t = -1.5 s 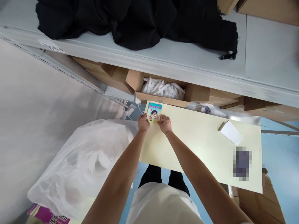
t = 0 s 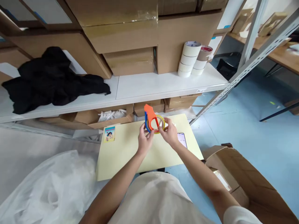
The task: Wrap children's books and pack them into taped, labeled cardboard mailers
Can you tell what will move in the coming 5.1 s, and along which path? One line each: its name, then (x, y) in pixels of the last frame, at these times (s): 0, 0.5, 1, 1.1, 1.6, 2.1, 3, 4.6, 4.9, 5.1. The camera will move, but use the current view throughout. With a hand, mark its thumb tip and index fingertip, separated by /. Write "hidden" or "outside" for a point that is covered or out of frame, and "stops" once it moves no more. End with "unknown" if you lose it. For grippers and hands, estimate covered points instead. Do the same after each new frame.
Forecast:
orange and blue tape dispenser: (153, 119) (162, 139) (163, 140) (162, 140) stops
white foam wrapping sheet: hidden hidden hidden hidden hidden hidden outside (103, 161) (109, 159) (113, 159)
left hand: (152, 130)/(145, 122) (163, 146)/(158, 140) (157, 156)/(153, 148) (150, 159)/(148, 154) (116, 184)/(115, 178) (35, 214)/(34, 207) outside (115, 161)/(118, 152) (96, 158)/(97, 155) (91, 157)/(92, 152)
right hand: (159, 126)/(162, 119) (167, 145)/(168, 141) (166, 146)/(169, 137) (163, 147)/(165, 138) (134, 160)/(130, 155) (54, 194)/(48, 193) (11, 191)/(27, 165) (122, 147)/(122, 151) (141, 142)/(144, 148) (149, 144)/(152, 147)

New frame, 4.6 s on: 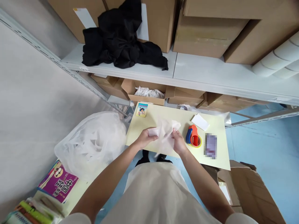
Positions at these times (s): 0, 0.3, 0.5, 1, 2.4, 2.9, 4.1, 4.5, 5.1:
small blue and yellow children's book: (142, 110) (142, 110) (142, 110) (142, 110) (143, 113) (167, 135) (173, 137) (179, 136) (172, 136)
white foam wrapping sheet: (164, 134) (155, 133) (153, 134) (155, 132) (156, 129) (156, 129) (160, 136) (163, 136) (158, 133)
left hand: (159, 137)/(159, 130) (133, 127)/(134, 124) (128, 124)/(128, 120) (145, 138)/(145, 128) unknown
right hand: (173, 128)/(167, 131) (181, 130)/(180, 136) (183, 134)/(184, 138) (165, 143)/(168, 135) (144, 117)/(146, 115) (170, 142)/(170, 139) (178, 144)/(179, 145) (178, 147)/(178, 144) (166, 148)/(167, 143)

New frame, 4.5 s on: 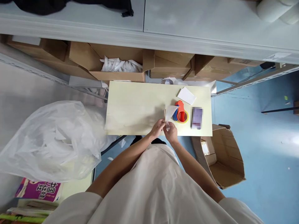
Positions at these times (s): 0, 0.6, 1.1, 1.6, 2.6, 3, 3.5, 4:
small blue and yellow children's book: (165, 116) (157, 116) (160, 115) hidden hidden hidden hidden hidden
white foam wrapping sheet: (145, 120) (140, 118) (144, 116) (149, 114) (150, 113) (148, 113) (146, 115) (140, 118)
left hand: (164, 123)/(166, 120) (155, 122)/(151, 118) (159, 121)/(158, 122) (152, 115)/(154, 118) (151, 118)/(153, 119) (147, 120)/(145, 118) (145, 120)/(148, 121) (135, 124)/(133, 120)
right hand: (164, 127)/(165, 124) (153, 130)/(153, 124) (163, 123)/(163, 120) (150, 123)/(154, 119) (150, 123)/(152, 120) (151, 123)/(155, 118) (145, 123)/(147, 120) (145, 126)/(148, 120)

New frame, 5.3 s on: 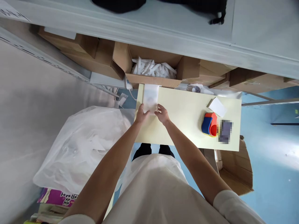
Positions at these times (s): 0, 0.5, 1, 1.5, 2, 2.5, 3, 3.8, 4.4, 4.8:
left hand: (149, 111)/(144, 103) (155, 130)/(154, 123) (156, 153)/(153, 145) (137, 219)/(132, 205) outside unknown
right hand: (155, 112)/(157, 104) (169, 133)/(170, 127) (174, 144)/(172, 139) (148, 175)/(147, 166) outside outside outside outside outside outside

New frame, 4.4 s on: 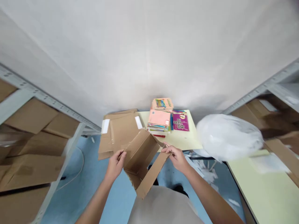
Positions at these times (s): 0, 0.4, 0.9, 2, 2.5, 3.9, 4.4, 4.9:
small brown cardboard mailer box: (144, 162) (216, 177) outside outside outside outside outside outside
left hand: (125, 152)/(127, 151) (201, 163)/(196, 159) outside/(294, 190) outside (290, 197)/(286, 193) (277, 201)/(290, 191) (281, 204)/(291, 193) (263, 167)/(256, 156)
right hand: (168, 154)/(167, 155) (258, 198)/(257, 198) outside outside outside outside outside outside

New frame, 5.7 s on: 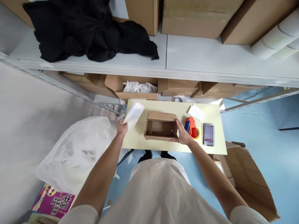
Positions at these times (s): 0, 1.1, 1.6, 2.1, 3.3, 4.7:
orange and blue tape dispenser: (192, 128) (192, 128) (192, 128) (192, 128) (192, 126) (175, 129)
small brown cardboard mailer box: (161, 126) (163, 127) (162, 127) (162, 124) (166, 131) (160, 139)
right hand: (171, 143)/(178, 119) (170, 143)/(183, 119) (170, 143)/(180, 121) (176, 140)/(178, 128) (185, 133)/(184, 127) (176, 131)/(184, 134)

